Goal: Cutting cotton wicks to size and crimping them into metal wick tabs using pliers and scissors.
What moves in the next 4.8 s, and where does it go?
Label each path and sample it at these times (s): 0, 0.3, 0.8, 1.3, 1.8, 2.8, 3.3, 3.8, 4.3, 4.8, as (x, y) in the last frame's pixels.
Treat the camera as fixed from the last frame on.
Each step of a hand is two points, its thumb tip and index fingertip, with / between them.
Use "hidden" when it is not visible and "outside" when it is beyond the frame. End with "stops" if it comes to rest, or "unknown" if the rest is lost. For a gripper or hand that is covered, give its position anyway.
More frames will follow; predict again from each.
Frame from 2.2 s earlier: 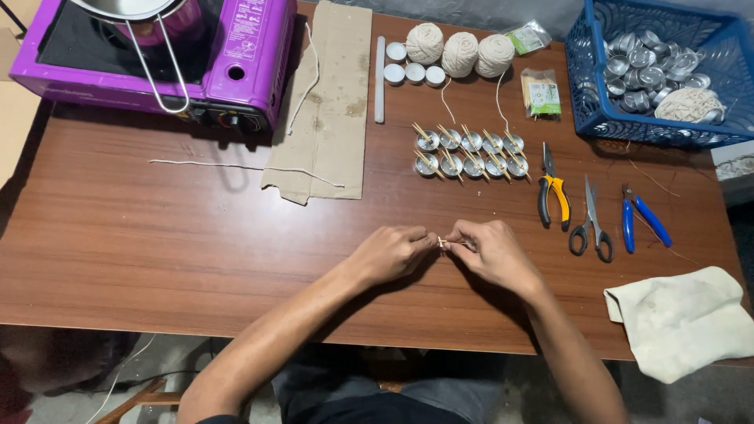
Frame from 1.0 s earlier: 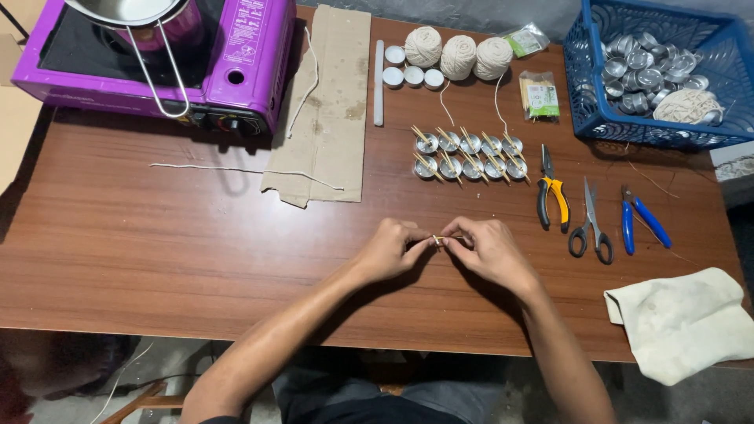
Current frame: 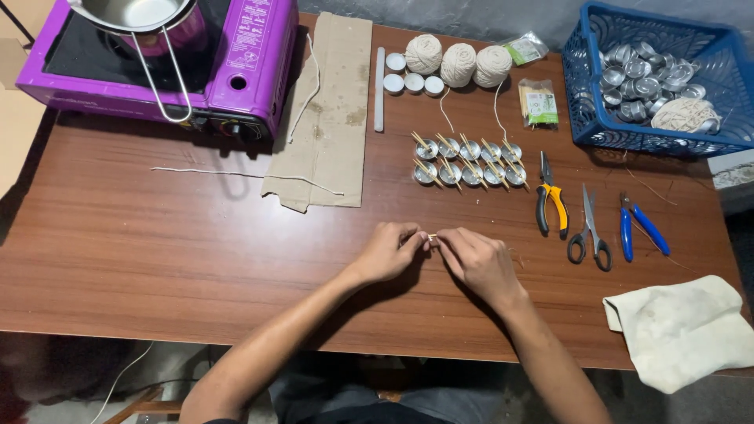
thin copper wire: (435, 246) (505, 248) (504, 241) (503, 244) (503, 246) (502, 266) (502, 275) (502, 254) stops

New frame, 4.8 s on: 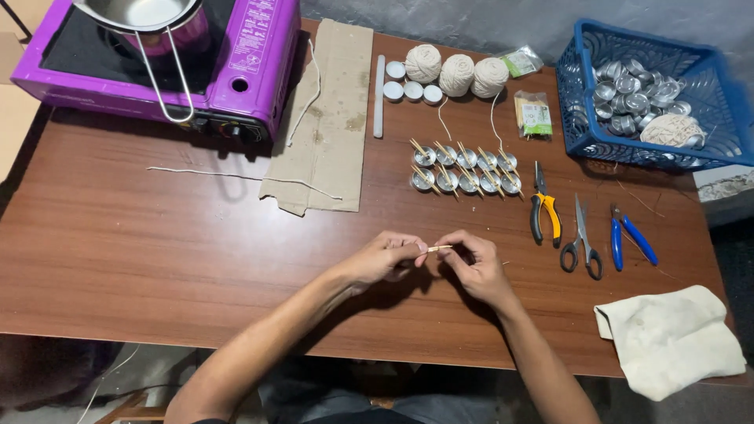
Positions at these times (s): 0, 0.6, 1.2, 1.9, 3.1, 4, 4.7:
thin copper wire: (503, 263) (432, 255) (429, 256) (449, 278) (448, 272) (457, 280) (467, 279)
right hand: (440, 246)/(435, 246) (438, 259)/(441, 255) (434, 263)/(438, 265) (443, 253)/(441, 260) (441, 247)/(435, 253) (440, 254)/(438, 261) (514, 225)/(514, 206)

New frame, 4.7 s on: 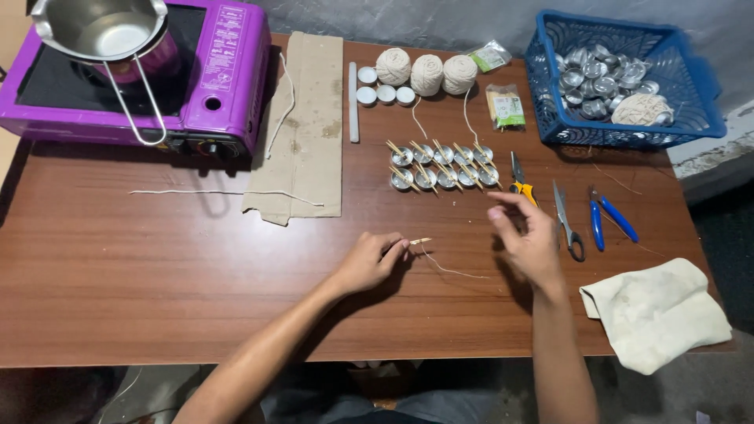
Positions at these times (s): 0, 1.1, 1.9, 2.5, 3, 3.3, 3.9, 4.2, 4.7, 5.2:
toothpick pair with wick: (412, 241) (413, 241) (412, 241) (410, 238) (411, 238) (410, 238) (409, 234) (408, 233) (404, 230) (385, 210)
thin copper wire: (450, 271) (461, 277) (459, 275) (430, 257) (431, 258) (430, 258) (487, 243) (487, 246) (439, 235) (439, 235)
blue-handled wire cutters: (604, 213) (602, 207) (620, 170) (437, 254) (436, 256) (432, 255) (429, 249) (429, 249) (448, 244) (458, 256)
left hand: (408, 243)/(405, 259) (407, 240)/(404, 261) (405, 240)/(402, 260) (402, 241)/(400, 255) (403, 242)/(401, 253) (405, 241)/(402, 253) (406, 238)/(397, 253) (405, 237)/(399, 251) (401, 233)/(398, 248) (383, 215)/(392, 230)
right hand: (490, 215)/(489, 197) (591, 218)/(624, 211) (624, 174)/(621, 166) (445, 257)/(465, 254) (445, 258)/(466, 256) (444, 256)/(463, 253) (433, 253)/(454, 258) (431, 250)/(451, 257) (444, 241)/(465, 248) (465, 256)/(481, 253)

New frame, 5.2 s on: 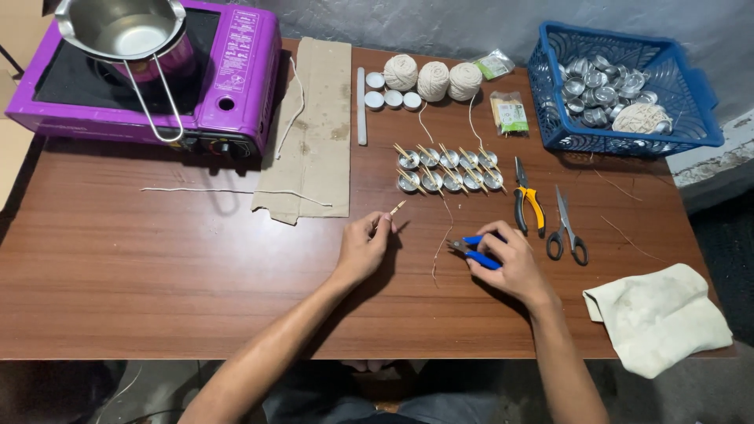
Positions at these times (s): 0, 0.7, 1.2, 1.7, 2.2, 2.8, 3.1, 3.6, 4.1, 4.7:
toothpick pair with wick: (392, 212) (395, 214) (394, 214) (402, 219) (410, 231) (413, 239) (413, 240) (410, 236) stops
thin copper wire: (448, 233) (448, 233) (446, 239) (620, 177) (591, 199) stops
yellow and black needle-nose pliers: (525, 197) (525, 197) (525, 197) (525, 197) (525, 197) (525, 197) (525, 197) (525, 197) (525, 197) (562, 217)
left hand: (390, 216)/(398, 231) (392, 218)/(399, 233) (392, 218)/(400, 234) (396, 221)/(401, 240) (407, 232)/(404, 247) (411, 238)/(406, 255) (405, 238)/(404, 257) stops
right hand: (469, 259)/(485, 256) (474, 233)/(473, 230) (455, 230)/(455, 229) (628, 196)/(626, 194) (528, 196)/(525, 195) (422, 241)/(418, 236) (422, 240)/(417, 238) (473, 240)/(480, 228) (515, 219)/(539, 210) (571, 231)/(557, 244)

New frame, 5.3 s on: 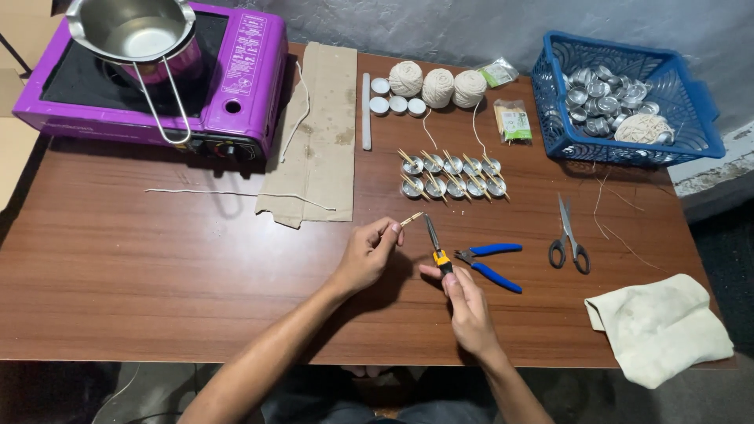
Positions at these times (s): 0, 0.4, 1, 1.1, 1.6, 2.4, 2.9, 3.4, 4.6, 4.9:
toothpick pair with wick: (405, 221) (409, 227) (411, 231) (411, 231) (417, 240) (418, 242) (414, 240) (415, 244) (423, 252) (422, 253)
yellow and black needle-nose pliers: (441, 258) (433, 261) (433, 264) (434, 264) (439, 276) (455, 287) (488, 251) (479, 242) (471, 251) (469, 249)
left hand: (397, 226)/(399, 247) (403, 232)/(403, 252) (405, 233)/(401, 257) (404, 233)/(401, 256) (409, 239)/(409, 262) (409, 242)/(405, 261) (406, 240)/(403, 260) (409, 245)/(407, 260) (422, 253)/(412, 268) (421, 258)/(409, 271)
right hand: (450, 275)/(424, 267) (444, 274)/(415, 281) (444, 276)/(435, 281) (443, 277)/(439, 261) (436, 309)/(427, 291) (472, 328)/(443, 276) (493, 277)/(469, 236) (482, 254)/(469, 233) (478, 262)/(463, 245) (475, 256)/(457, 241)

